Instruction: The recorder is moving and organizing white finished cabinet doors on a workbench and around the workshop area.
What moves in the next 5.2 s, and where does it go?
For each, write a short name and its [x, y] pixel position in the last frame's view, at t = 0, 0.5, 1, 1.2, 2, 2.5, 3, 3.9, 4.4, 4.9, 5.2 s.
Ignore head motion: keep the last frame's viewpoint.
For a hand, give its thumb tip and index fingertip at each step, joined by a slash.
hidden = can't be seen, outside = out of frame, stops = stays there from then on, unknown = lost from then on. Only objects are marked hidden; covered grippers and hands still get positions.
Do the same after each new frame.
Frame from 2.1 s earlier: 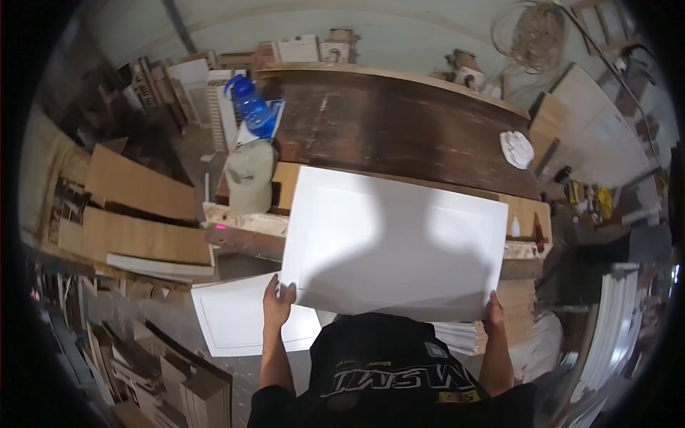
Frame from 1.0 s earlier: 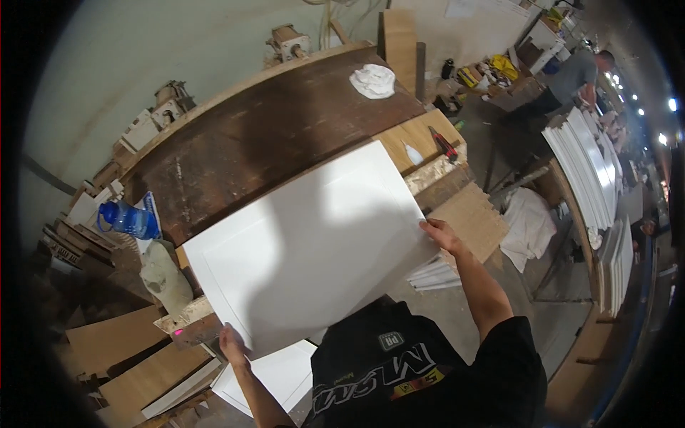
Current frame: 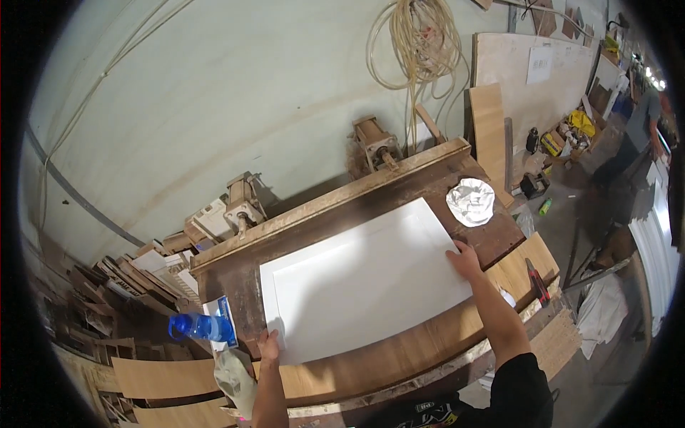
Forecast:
white cabinet door: [362, 285] [361, 268] [359, 271] [357, 269] [359, 268] [360, 267] [363, 270] [357, 270] stops
left hand: [276, 329]/[273, 325] [287, 327]/[272, 315] [282, 302]/[269, 293] stops
right hand: [447, 253]/[454, 243] [442, 252]/[448, 237] [430, 233]/[436, 220] [431, 231]/[436, 220] [431, 232]/[436, 219] [432, 230]/[436, 219] [434, 229]/[438, 218] [433, 232]/[438, 220] [434, 232]/[438, 220] [431, 232]/[436, 220] [437, 230]/[440, 218]

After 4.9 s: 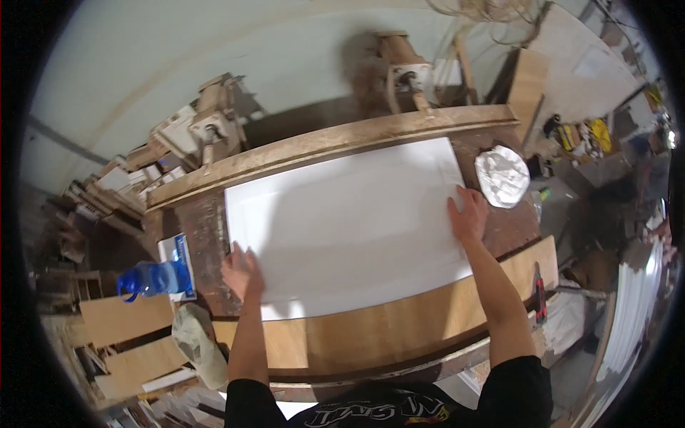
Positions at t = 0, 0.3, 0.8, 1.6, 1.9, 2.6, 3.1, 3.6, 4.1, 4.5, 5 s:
white cabinet door: [350, 230] [351, 231] [354, 231] [339, 226] [340, 335] [366, 382] [374, 368] [376, 366] [372, 365] [362, 359] [361, 362]
left hand: [250, 252]/[235, 243] [256, 249]/[240, 240] [255, 251]/[239, 242] [206, 256]/[218, 249] [196, 346]/[215, 340] [281, 413]/[268, 394] [269, 399]/[269, 388] [262, 395]/[270, 387] [308, 404]/[317, 392] [321, 407]/[330, 397] [324, 407]/[336, 401]
right hand: [453, 200]/[461, 188] [459, 201]/[467, 187] [457, 200]/[466, 186] [510, 183]/[499, 178] [569, 272]/[544, 267] [501, 354]/[497, 340] [484, 371]/[485, 359] [498, 365]/[493, 360] [492, 312]/[495, 300] [493, 277]/[485, 271] [498, 277]/[482, 271]

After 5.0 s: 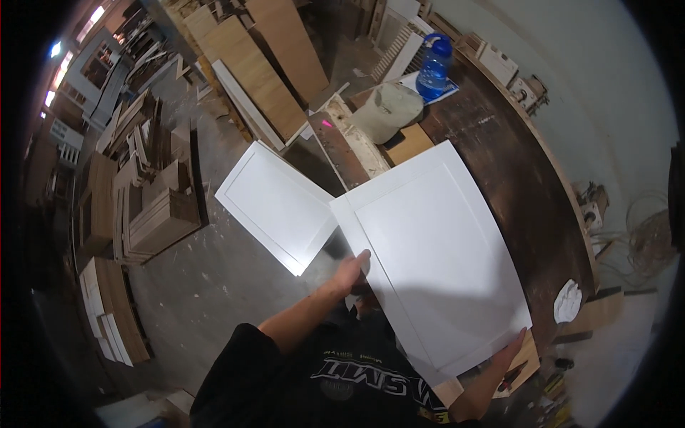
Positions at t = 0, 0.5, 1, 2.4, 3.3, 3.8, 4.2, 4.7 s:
white cabinet door: [437, 262] [389, 255] [280, 223] [278, 197] [291, 200] stops
white cabinet door: hidden hidden hidden hidden [370, 396] [392, 409] [392, 422] outside
left hand: [367, 249]/[369, 259] [310, 259]/[320, 264] [241, 237]/[250, 238] [244, 213]/[243, 215] [266, 294]/[266, 292] [286, 273]/[286, 269] [314, 323]/[321, 314] [394, 423]/[406, 414]
right hand: [525, 329]/[516, 320] [513, 308]/[507, 301] [380, 240]/[377, 242] [327, 244]/[333, 248] [336, 364]/[336, 364] [386, 401]/[382, 397] [387, 412]/[384, 404] outside

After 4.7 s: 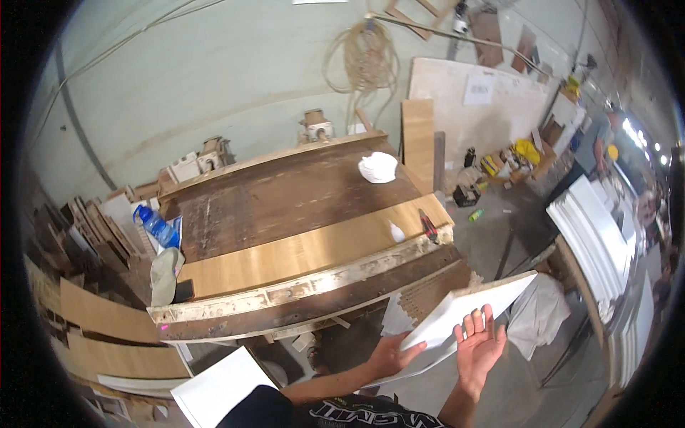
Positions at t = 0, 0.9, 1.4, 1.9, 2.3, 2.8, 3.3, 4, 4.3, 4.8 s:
white cabinet door: [455, 319] [282, 218] [286, 202] [286, 198] stops
left hand: [422, 347]/[420, 335] [184, 251]/[192, 245] [207, 250]/[209, 255] [227, 247]/[217, 237] [226, 227]/[218, 220] [225, 222]/[217, 218] stops
right hand: [502, 325]/[484, 309] [405, 251]/[408, 254] [360, 201]/[365, 198] [353, 206]/[359, 197] [345, 189]/[352, 179] stops

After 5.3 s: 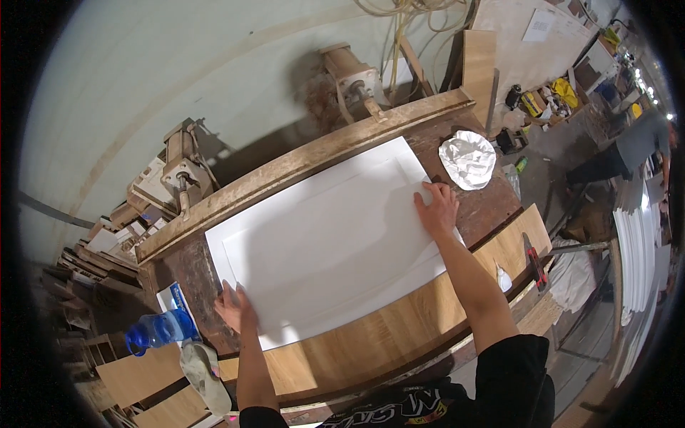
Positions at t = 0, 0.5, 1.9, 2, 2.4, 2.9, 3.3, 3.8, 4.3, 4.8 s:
white cabinet door: [331, 244] [331, 245] [325, 249] [331, 246] [313, 281] [369, 384] [382, 380] [389, 367] [378, 362] [370, 358]
left hand: [240, 288]/[225, 282] [239, 287]/[224, 281] [225, 282]/[226, 282] [225, 275]/[228, 275] [185, 347]/[202, 335] outside/[284, 417] outside/[296, 424] [294, 426]/[290, 413] [300, 424]/[305, 411] outside/[311, 414]
right hand: [419, 197]/[426, 185] [419, 197]/[426, 185] [425, 181]/[430, 177] [433, 180]/[432, 178] [515, 200]/[499, 190] [533, 301]/[510, 306] [508, 334]/[504, 318] [512, 338]/[503, 335] [510, 335]/[504, 330] [512, 320]/[508, 313]

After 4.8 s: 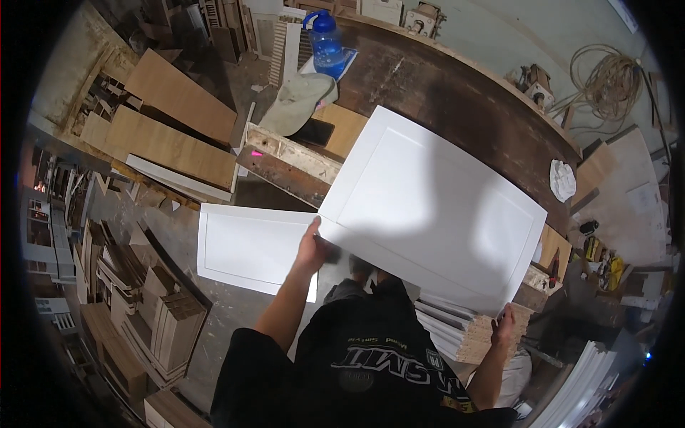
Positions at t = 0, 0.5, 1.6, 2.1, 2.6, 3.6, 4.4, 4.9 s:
white cabinet door: [433, 212] [439, 207] [586, 145] [494, 179] [483, 150] [478, 131] stops
left hand: [313, 215]/[327, 216] [396, 263]/[398, 265] [450, 242]/[472, 211] [391, 193]/[413, 174] [392, 151]/[410, 137] [382, 123]/[377, 103] [406, 92]/[397, 81] [405, 92]/[397, 81]
right hand: [509, 304]/[505, 303] [498, 204]/[511, 192] [582, 277]/[585, 251] [486, 221]/[486, 207] [519, 221]/[511, 221] [528, 186]/[535, 182] [533, 161]/[541, 159] [532, 162]/[539, 161]

